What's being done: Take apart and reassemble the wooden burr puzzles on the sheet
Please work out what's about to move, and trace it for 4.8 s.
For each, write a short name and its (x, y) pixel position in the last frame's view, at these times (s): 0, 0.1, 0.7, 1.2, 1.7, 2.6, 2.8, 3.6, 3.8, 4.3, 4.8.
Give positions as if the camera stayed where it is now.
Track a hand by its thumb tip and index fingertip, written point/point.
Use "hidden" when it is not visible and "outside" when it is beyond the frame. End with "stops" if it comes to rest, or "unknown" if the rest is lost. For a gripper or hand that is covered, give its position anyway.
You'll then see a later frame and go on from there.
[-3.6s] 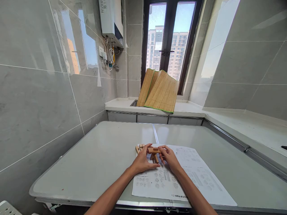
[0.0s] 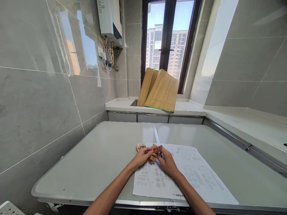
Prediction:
flat slotted wooden puzzle piece: (157, 150) (157, 150) (153, 152) (156, 157) (156, 164) (152, 160) (151, 160) (151, 157) (150, 157) (146, 153) (145, 152)
flat C-notched wooden puzzle piece: (152, 158) (153, 158) (158, 154) (153, 151) (156, 154) (152, 153) (152, 153) (154, 153) (153, 153) (150, 151) (148, 150)
flat notched wooden puzzle piece: (155, 147) (155, 147) (164, 144) (162, 144) (159, 147) (156, 151) (156, 151) (156, 150) (155, 150) (154, 149) (151, 149)
left hand: (155, 151)/(158, 151) (155, 151)/(157, 152) (155, 152)/(156, 151) (155, 157)/(155, 158) (157, 163)/(157, 162) (151, 156)/(147, 145) (149, 153)/(149, 147) (150, 161)/(148, 145) (153, 166)/(151, 148) (153, 159)/(149, 147) (151, 155)/(149, 148)
right hand: (154, 153)/(155, 155) (154, 153)/(155, 155) (160, 147)/(159, 150) (163, 149)/(163, 149) (163, 150)/(161, 147) (155, 154)/(155, 150) (153, 156)/(153, 149) (156, 153)/(156, 151) (157, 152)/(156, 152) (155, 155)/(153, 152) (156, 157)/(151, 151)

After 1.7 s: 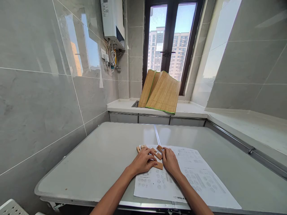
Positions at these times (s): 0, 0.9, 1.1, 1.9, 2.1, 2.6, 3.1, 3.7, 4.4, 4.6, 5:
flat slotted wooden puzzle piece: (157, 165) (153, 162) (152, 161) (152, 158) (151, 158) (147, 154) (146, 154) (145, 151) stops
flat C-notched wooden puzzle piece: (157, 155) (153, 155) (153, 155) (155, 154) (154, 155) (151, 152) (149, 151) stops
flat notched wooden puzzle piece: (160, 149) (158, 153) (158, 152) (157, 151) (156, 151) (155, 151) stops
left hand: (158, 164)/(158, 164) (152, 158)/(149, 147) (150, 154)/(150, 148) (151, 163)/(149, 146) (154, 167)/(152, 149) (154, 160)/(150, 148) (152, 156)/(150, 149) (143, 146)/(141, 144) (142, 155)/(139, 146) stops
right hand: (164, 152)/(162, 149) (157, 155)/(156, 151) (154, 157)/(154, 151) (157, 154)/(157, 152) (158, 154)/(157, 153) (156, 157)/(154, 153) (157, 159)/(152, 152) (164, 162)/(160, 154) (189, 170)/(186, 169) (189, 170)/(186, 170) (188, 171)/(186, 171)

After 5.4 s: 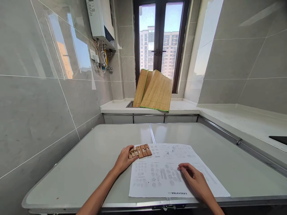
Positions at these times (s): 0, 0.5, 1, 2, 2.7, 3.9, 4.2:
light notched wooden block: (130, 154) (135, 153) (156, 166) (157, 166) (157, 163) (157, 160) (157, 159)
light notched wooden block: (133, 153) (138, 151) (160, 165) (161, 166) (161, 167) (158, 166) (157, 165)
light notched wooden block: (136, 152) (142, 150) (165, 165) (165, 165) (169, 166) (165, 163) (162, 170)
left hand: (137, 157)/(135, 148) (143, 156)/(139, 146) (167, 177)/(163, 158) (163, 180)/(160, 160) (163, 176)/(159, 155) (159, 171)/(159, 154) (161, 171)/(158, 152)
right hand: (182, 168)/(180, 168) (181, 167)/(179, 168) (181, 167)/(179, 168) (166, 169)/(165, 168) (168, 170)/(170, 167) (158, 162)/(162, 163) (162, 161)/(159, 161)

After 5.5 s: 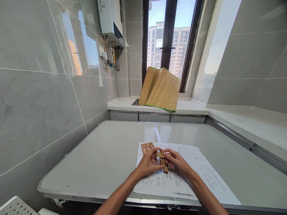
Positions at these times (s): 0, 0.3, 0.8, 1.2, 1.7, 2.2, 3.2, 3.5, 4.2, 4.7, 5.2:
light notched wooden block: (160, 155) (160, 154) (155, 150) (155, 150) (153, 148) (154, 147) (158, 153) (158, 154) (158, 155) (177, 145) (191, 145)
light notched wooden block: (162, 162) (162, 162) (156, 155) (156, 154) (153, 151) (156, 153) (159, 161) (160, 160) (161, 156) (177, 146) (192, 145)
light notched wooden block: (166, 170) (166, 170) (166, 170) (164, 163) (162, 155) (160, 153) (160, 157) (161, 156) (161, 156) (178, 146) (191, 146)
left hand: (166, 169)/(163, 151) (166, 168)/(162, 150) (161, 158)/(155, 147) (161, 159)/(155, 147) (159, 155)/(152, 144) (160, 157)/(154, 145) (163, 167)/(160, 151) (164, 167)/(160, 151) (163, 165)/(161, 148) (152, 155)/(153, 146) (154, 158)/(155, 149)
right hand: (165, 153)/(162, 155) (165, 151)/(162, 154) (164, 155)/(167, 158) (163, 157)/(164, 157) (165, 157)/(166, 159) (165, 157)/(162, 153) (165, 159)/(161, 155) (166, 157)/(162, 152) (166, 154)/(166, 160) (181, 144)/(182, 147) (194, 144)/(197, 148)

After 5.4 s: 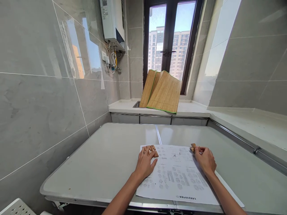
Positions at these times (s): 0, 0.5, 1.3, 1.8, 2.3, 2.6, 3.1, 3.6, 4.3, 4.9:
flat slotted wooden puzzle piece: hidden hidden (155, 158) (154, 154) (154, 150) (152, 148) (159, 152) (159, 153) (160, 155) (158, 153)
flat C-notched wooden puzzle piece: (152, 150) (156, 154) (161, 157) (165, 155) stops
flat notched wooden puzzle piece: (155, 152) (161, 156) (166, 158) (169, 155) (175, 149) (171, 148) (168, 163) stops
left hand: (155, 160)/(157, 152) (161, 167)/(164, 158) (161, 165)/(158, 153) (153, 155)/(154, 155) (152, 151)/(153, 152) (153, 148)/(154, 149) (160, 154)/(162, 150) (161, 156)/(165, 151) (159, 163)/(165, 153) (162, 156)/(164, 151)
right hand: (196, 147)/(200, 150) (198, 147)/(200, 145) (165, 164)/(165, 150) (167, 158)/(169, 147) (170, 153)/(170, 147) (170, 156)/(168, 153) (171, 172)/(168, 169) (170, 173)/(168, 170) (170, 173)/(167, 170) (169, 170)/(166, 167)

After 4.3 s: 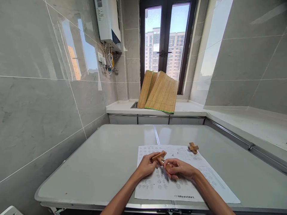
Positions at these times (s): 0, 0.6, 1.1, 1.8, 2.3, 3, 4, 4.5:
flat slotted wooden puzzle piece: (158, 156) (156, 154) (155, 152) (156, 154) (156, 155) (158, 151) (151, 146) (153, 146)
flat notched wooden puzzle piece: (164, 164) (163, 163) (164, 162) (163, 161) (163, 162) (163, 162) (163, 155) (164, 155)
left hand: (157, 163)/(163, 153) (160, 157)/(162, 151) (159, 156)/(160, 149) (160, 158)/(162, 150) (160, 158)/(162, 151) (160, 161)/(165, 154) (152, 150)/(151, 147) (153, 148)/(155, 148)
right hand: (168, 173)/(165, 170) (167, 171)/(164, 168) (165, 166)/(163, 162) (164, 166)/(164, 166) (164, 166)/(163, 166) (162, 163)/(160, 165) (165, 156)/(164, 151) (165, 156)/(164, 154)

